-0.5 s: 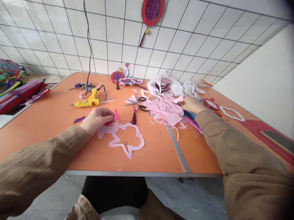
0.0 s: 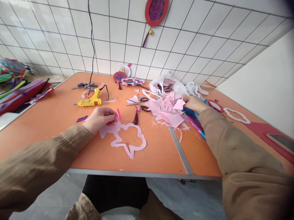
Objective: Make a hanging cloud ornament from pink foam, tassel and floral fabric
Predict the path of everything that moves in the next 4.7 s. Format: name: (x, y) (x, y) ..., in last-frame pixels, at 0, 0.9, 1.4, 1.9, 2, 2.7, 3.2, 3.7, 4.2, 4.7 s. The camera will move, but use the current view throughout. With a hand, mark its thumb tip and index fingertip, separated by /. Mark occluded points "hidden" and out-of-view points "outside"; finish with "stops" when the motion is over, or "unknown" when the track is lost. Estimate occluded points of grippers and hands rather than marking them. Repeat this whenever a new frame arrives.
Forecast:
pink pipe cleaner: (119, 114) (119, 116) (120, 116) (119, 115) (120, 115) (116, 120) (116, 121) (117, 114) (122, 119) (120, 115)
black-handled scissors: hidden hidden hidden (173, 99) (182, 95) (154, 102) (127, 107) (119, 115) (121, 116) (127, 106)
left hand: (119, 118)/(116, 118) (119, 119)/(117, 119) (119, 119)/(117, 119) (119, 119)/(117, 118) (119, 119)/(117, 119) (122, 123)/(120, 123) (122, 124)/(120, 122) (121, 115)/(117, 116) (119, 117)/(119, 118) (113, 113)/(115, 115)
right hand: (180, 105)/(180, 103) (175, 102)/(171, 99) (171, 97)/(171, 100) (175, 98)/(179, 96) (182, 91)/(186, 90) (160, 100)/(159, 99) (133, 98)/(137, 102) (126, 112)/(125, 112) (124, 118)/(115, 106) (127, 109)/(128, 105)

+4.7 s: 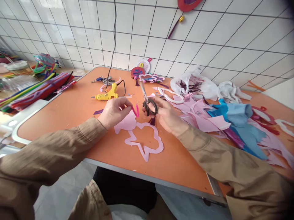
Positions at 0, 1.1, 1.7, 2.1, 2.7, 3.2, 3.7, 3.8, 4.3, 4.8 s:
pink pipe cleaner: (136, 111) (136, 113) (138, 114) (137, 110) (139, 111) (137, 115) (138, 115) (138, 115) (141, 107) (135, 100)
black-handled scissors: (147, 102) (149, 110) (144, 104) (144, 104) (144, 104) (144, 104) (144, 104) (144, 104) (144, 104) (149, 108)
left hand: (129, 108)/(131, 111) (129, 111)/(131, 113) (130, 111)/(132, 113) (135, 102)/(132, 112) (142, 117)/(134, 114) (142, 112)/(131, 116) (141, 114)/(131, 117) (143, 114)/(131, 118) (140, 110)/(135, 113) (134, 104)/(133, 107)
right hand: (145, 106)/(146, 102) (150, 110)/(149, 112) (133, 119)/(138, 115) (140, 110)/(143, 113) (141, 113)/(137, 114) (136, 117)/(137, 121) (137, 119)/(137, 115) (139, 117)/(138, 117) (152, 99)/(149, 101) (151, 109)/(150, 107)

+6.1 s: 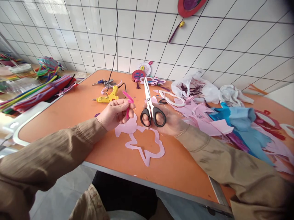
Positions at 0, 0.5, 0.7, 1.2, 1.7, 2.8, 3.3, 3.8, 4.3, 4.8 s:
pink pipe cleaner: (129, 98) (130, 99) (130, 100) (130, 94) (141, 110) (141, 109) (139, 102) (141, 104) (143, 106) (140, 117)
black-handled scissors: (150, 108) (152, 109) (151, 110) (147, 116) (144, 119) (141, 119) (142, 121) (165, 109) (166, 113) (165, 112)
left hand: (133, 102)/(132, 108) (135, 103)/(133, 109) (135, 103)/(133, 109) (131, 98)/(131, 104) (140, 112)/(135, 118) (133, 116)/(135, 120) (132, 109)/(132, 112) (135, 108)/(134, 112) (138, 111)/(134, 115) (140, 120)/(138, 123)
right hand: (155, 115)/(142, 110) (165, 123)/(143, 115) (166, 122)/(142, 116) (142, 125)/(141, 113) (139, 125)/(138, 115) (141, 124)/(136, 116) (141, 123)/(137, 114) (164, 115)/(168, 109) (160, 109)/(167, 110) (145, 115)/(143, 120)

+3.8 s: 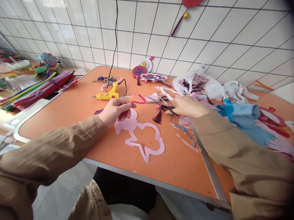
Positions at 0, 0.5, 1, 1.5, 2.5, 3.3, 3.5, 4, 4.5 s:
pink pipe cleaner: (141, 100) (143, 103) (140, 114) (142, 131) (152, 117) (142, 118) (142, 114) (140, 124) (140, 119)
left hand: (135, 105)/(134, 109) (138, 108)/(134, 112) (140, 117)/(138, 120) (146, 131)/(136, 131) (138, 121)/(134, 127) (145, 125)/(139, 126) (144, 119)/(139, 120) (137, 123)/(136, 126) (135, 117)/(135, 121)
right hand: (165, 112)/(169, 106) (161, 106)/(168, 107) (145, 112)/(143, 117) (142, 130)/(143, 132) (145, 122)/(146, 125) (143, 121)/(143, 122) (144, 115)/(143, 118) (144, 119)/(145, 127) (146, 119)/(147, 126)

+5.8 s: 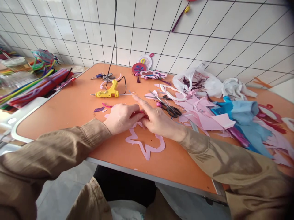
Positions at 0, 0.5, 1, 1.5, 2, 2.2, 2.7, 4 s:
pink pipe cleaner: (142, 114) (142, 117) (145, 109) (143, 110) (140, 111) (140, 112) (137, 118) (141, 115)
solid pink foam cloud: (127, 126) (127, 126) (127, 126) (127, 126) (127, 117) (126, 118) (129, 123) (133, 131)
left hand: (141, 114)/(136, 117) (146, 117)/(138, 121) (140, 111)/(138, 116) (144, 113)/(133, 117) (122, 112)/(126, 108) (121, 114)/(126, 107) (127, 118)/(127, 108) (139, 121)/(135, 119)
right hand: (141, 117)/(130, 98) (142, 118)/(132, 99) (140, 111)/(138, 108) (143, 105)/(143, 108) (142, 109)/(142, 112) (141, 110)/(142, 113) (138, 116)/(142, 119) (135, 110)/(143, 113)

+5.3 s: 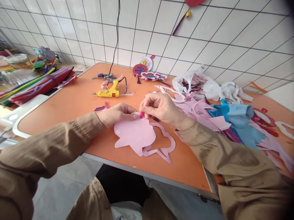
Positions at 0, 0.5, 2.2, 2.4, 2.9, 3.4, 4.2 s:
pink pipe cleaner: (142, 114) (138, 112) (132, 122) (139, 127) stops
yellow hot glue gun: (109, 92) (109, 92) (151, 49) (171, 38) outside outside outside
solid pink foam cloud: (135, 132) (131, 131) (113, 127) (117, 124) (122, 124) (125, 126) (122, 129)
thin curved pink foam strip: hidden hidden (113, 78) (113, 78) (114, 82) (100, 82) (100, 82)
left hand: (145, 118)/(139, 122) (142, 118)/(136, 120) (128, 120)/(116, 119) (128, 111)/(119, 116) (106, 87)/(107, 89) (120, 116)/(120, 111) (121, 122)/(121, 120)
right hand: (135, 112)/(148, 110) (131, 109)/(142, 107) (140, 67)/(144, 65) (155, 59)/(159, 57) (183, 34)/(190, 37) (190, 31)/(208, 12) (186, 25)/(203, 6)

